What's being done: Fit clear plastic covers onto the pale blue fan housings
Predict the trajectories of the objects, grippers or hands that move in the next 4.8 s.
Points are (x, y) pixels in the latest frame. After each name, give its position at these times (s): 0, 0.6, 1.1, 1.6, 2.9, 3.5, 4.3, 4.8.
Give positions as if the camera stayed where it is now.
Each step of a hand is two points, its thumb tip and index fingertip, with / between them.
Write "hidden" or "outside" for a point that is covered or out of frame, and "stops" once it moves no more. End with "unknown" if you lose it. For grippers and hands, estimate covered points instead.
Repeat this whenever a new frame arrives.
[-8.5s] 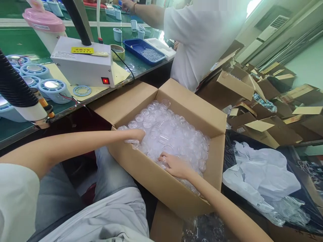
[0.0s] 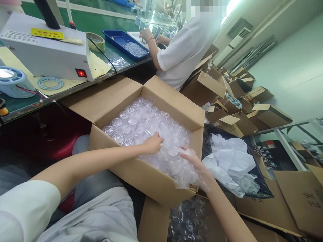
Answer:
bunch of thin clear plastic wrappers: (181, 165) (160, 147) (179, 155) (173, 153) (156, 139) (136, 136) (147, 137) (142, 135)
left hand: (163, 146)/(161, 143) (151, 133)/(148, 135) unknown

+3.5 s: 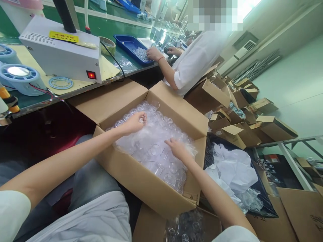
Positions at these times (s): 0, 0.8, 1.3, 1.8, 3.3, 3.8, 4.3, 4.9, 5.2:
bunch of thin clear plastic wrappers: (139, 140) (150, 142) (145, 140) (141, 136) (141, 133) (160, 140) (160, 141) (145, 133) (144, 136)
left hand: (141, 125)/(148, 123) (127, 135)/(126, 130) (132, 126)/(130, 126) (122, 129)/(129, 128) (134, 126)/(133, 122) (135, 124)/(133, 121) (135, 125)/(133, 122) (142, 121)/(140, 122) (141, 123)/(142, 127)
right hand: (169, 148)/(167, 144) (177, 135)/(178, 135) (173, 139)/(175, 136) (170, 138)/(172, 137) (160, 124)/(163, 123) (176, 128)/(178, 131) (174, 130)/(171, 135) (164, 142)/(163, 133) (168, 135)/(166, 136)

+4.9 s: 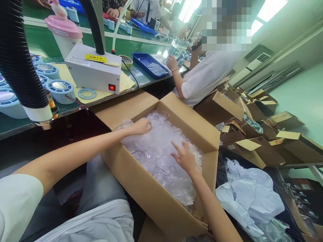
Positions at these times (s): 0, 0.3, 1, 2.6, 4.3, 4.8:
bunch of thin clear plastic wrappers: (154, 141) (152, 144) (162, 154) (155, 136) (86, 203) (45, 193)
left hand: (152, 129)/(150, 129) (152, 131)/(152, 135) (144, 140)/(149, 140) (159, 129)/(157, 128) (111, 179)/(117, 154) (60, 165)/(65, 161)
right hand: (172, 152)/(172, 142) (176, 145)/(174, 146) (196, 152)/(196, 154) (169, 137)/(167, 139) (146, 161)/(145, 156) (128, 153)/(123, 151)

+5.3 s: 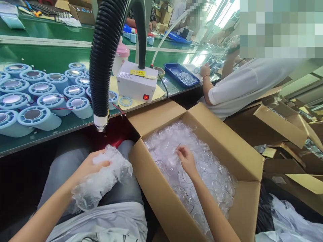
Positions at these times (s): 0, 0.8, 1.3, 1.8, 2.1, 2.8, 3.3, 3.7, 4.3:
bunch of thin clear plastic wrappers: (101, 177) (150, 186) (115, 181) (120, 184) (126, 177) (144, 157) (151, 155) (157, 155) (150, 157)
left hand: (111, 162)/(112, 158) (162, 175)/(164, 168) (121, 166)/(124, 155) (125, 170)/(130, 167) (132, 170)/(134, 169) (148, 149)/(147, 149) (158, 145)/(163, 133) (164, 146)/(164, 149) (156, 144)/(157, 145)
right hand: (176, 150)/(175, 151) (168, 156)/(167, 162) (145, 153)/(143, 149) (151, 148)/(150, 151) (170, 147)/(170, 150) (152, 142)/(150, 141) (179, 137)/(177, 138) unknown

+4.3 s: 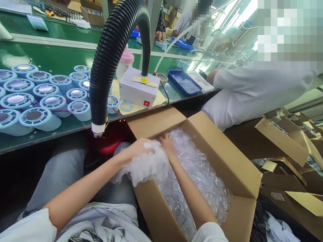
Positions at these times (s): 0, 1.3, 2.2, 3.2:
left hand: (153, 152)/(154, 153) (155, 154)/(161, 138) (155, 153)/(156, 155) (158, 152)/(160, 150)
right hand: (157, 141)/(157, 140) (162, 140)/(164, 142) (175, 138)/(175, 140) (162, 141)/(159, 144)

